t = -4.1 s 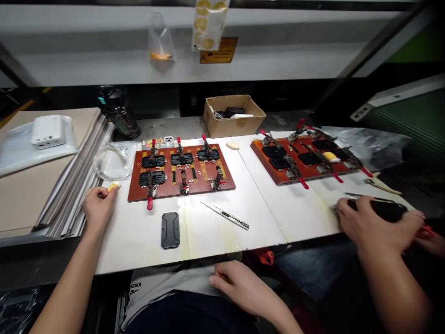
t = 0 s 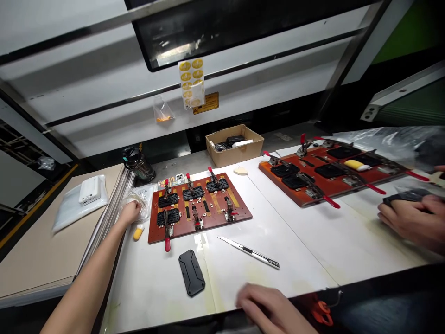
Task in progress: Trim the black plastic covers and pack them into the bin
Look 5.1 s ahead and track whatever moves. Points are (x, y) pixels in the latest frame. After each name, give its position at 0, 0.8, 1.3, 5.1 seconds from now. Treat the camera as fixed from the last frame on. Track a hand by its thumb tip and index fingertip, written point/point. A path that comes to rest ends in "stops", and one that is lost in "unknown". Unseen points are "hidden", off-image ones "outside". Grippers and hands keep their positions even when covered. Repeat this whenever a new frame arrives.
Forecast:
black plastic cover: (191, 273) (191, 273) (191, 273) outside
small clear plastic bag: (137, 204) (177, 271) (169, 270) outside
left hand: (146, 204)/(141, 204) (181, 276)/(179, 268) (158, 281)/(161, 282) outside

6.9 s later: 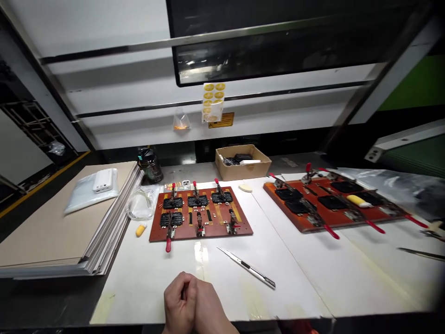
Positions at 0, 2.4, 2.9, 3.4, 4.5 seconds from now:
black plastic cover: hidden hidden (271, 236) (273, 206) (225, 211)
right hand: (183, 289)/(180, 293) (285, 237)/(295, 258) (267, 238)/(270, 235) (275, 216)/(273, 202) (226, 207)/(227, 205)

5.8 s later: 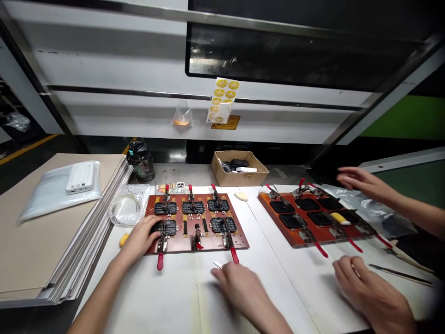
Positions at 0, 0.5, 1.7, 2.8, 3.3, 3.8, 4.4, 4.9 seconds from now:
black plastic cover: (164, 227) (164, 227) (166, 228) hidden hidden (186, 319) (176, 321) (170, 328)
silver utility knife: (218, 267) (218, 267) (218, 267) (218, 267) (218, 267) (234, 278) outside outside
red-handled toggle clamp: (161, 253) (162, 251) (161, 239) stops
right hand: (216, 266)/(224, 283) (149, 258)/(150, 278) (157, 314)/(155, 316) (396, 272)/(354, 278) (272, 189)/(271, 209) (233, 284)/(233, 279) outside outside

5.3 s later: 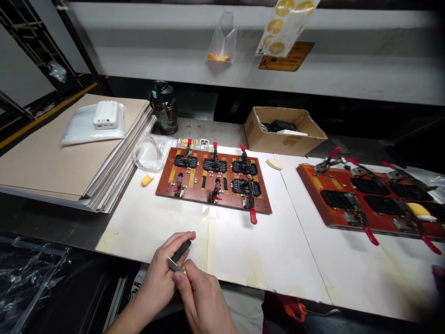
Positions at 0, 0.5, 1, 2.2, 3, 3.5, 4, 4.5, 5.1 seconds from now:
black plastic cover: (180, 252) (180, 254) (178, 254) (182, 258) (174, 248) (196, 278) (191, 250) stops
silver utility knife: (176, 267) (176, 267) (176, 267) (210, 241) (211, 250) (209, 255) (187, 259) (188, 258) (221, 238)
left hand: (189, 248)/(197, 234) (186, 256)/(195, 239) (185, 253)/(195, 239) (191, 253)/(198, 245) (173, 233)/(171, 225) (207, 275)/(210, 258) (198, 253)/(206, 240) (195, 257)/(205, 240) (200, 249)/(205, 239)
right hand: (179, 270)/(185, 288) (178, 272)/(179, 288) (176, 273)/(179, 289) (208, 245)/(212, 266) (193, 250)/(191, 249) (202, 250)/(200, 245) (189, 265)/(185, 275) (191, 262)/(186, 271) (212, 242)/(212, 245)

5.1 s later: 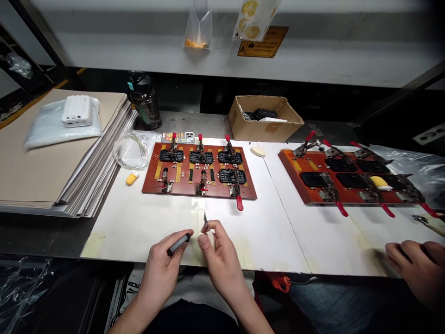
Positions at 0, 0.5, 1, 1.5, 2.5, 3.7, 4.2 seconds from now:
black plastic cover: (179, 244) (181, 251) (183, 233) stops
small yellow tool: (131, 178) (131, 178) (131, 178) (128, 177) (187, 236) (196, 211) (199, 246)
silver utility knife: (207, 227) (222, 223) (201, 217) (226, 211) (235, 216) stops
left hand: (188, 240)/(194, 230) (187, 248)/(199, 238) (159, 247)/(172, 232) (130, 179)/(128, 171) (184, 246)/(185, 213) (184, 249)/(185, 215) (184, 248)/(185, 216)
right hand: (199, 232)/(200, 235) (210, 217)/(208, 229) (193, 218)/(191, 213) (227, 219)/(226, 207) (191, 240)/(185, 231) (199, 216)/(194, 210) (198, 246)/(194, 239)

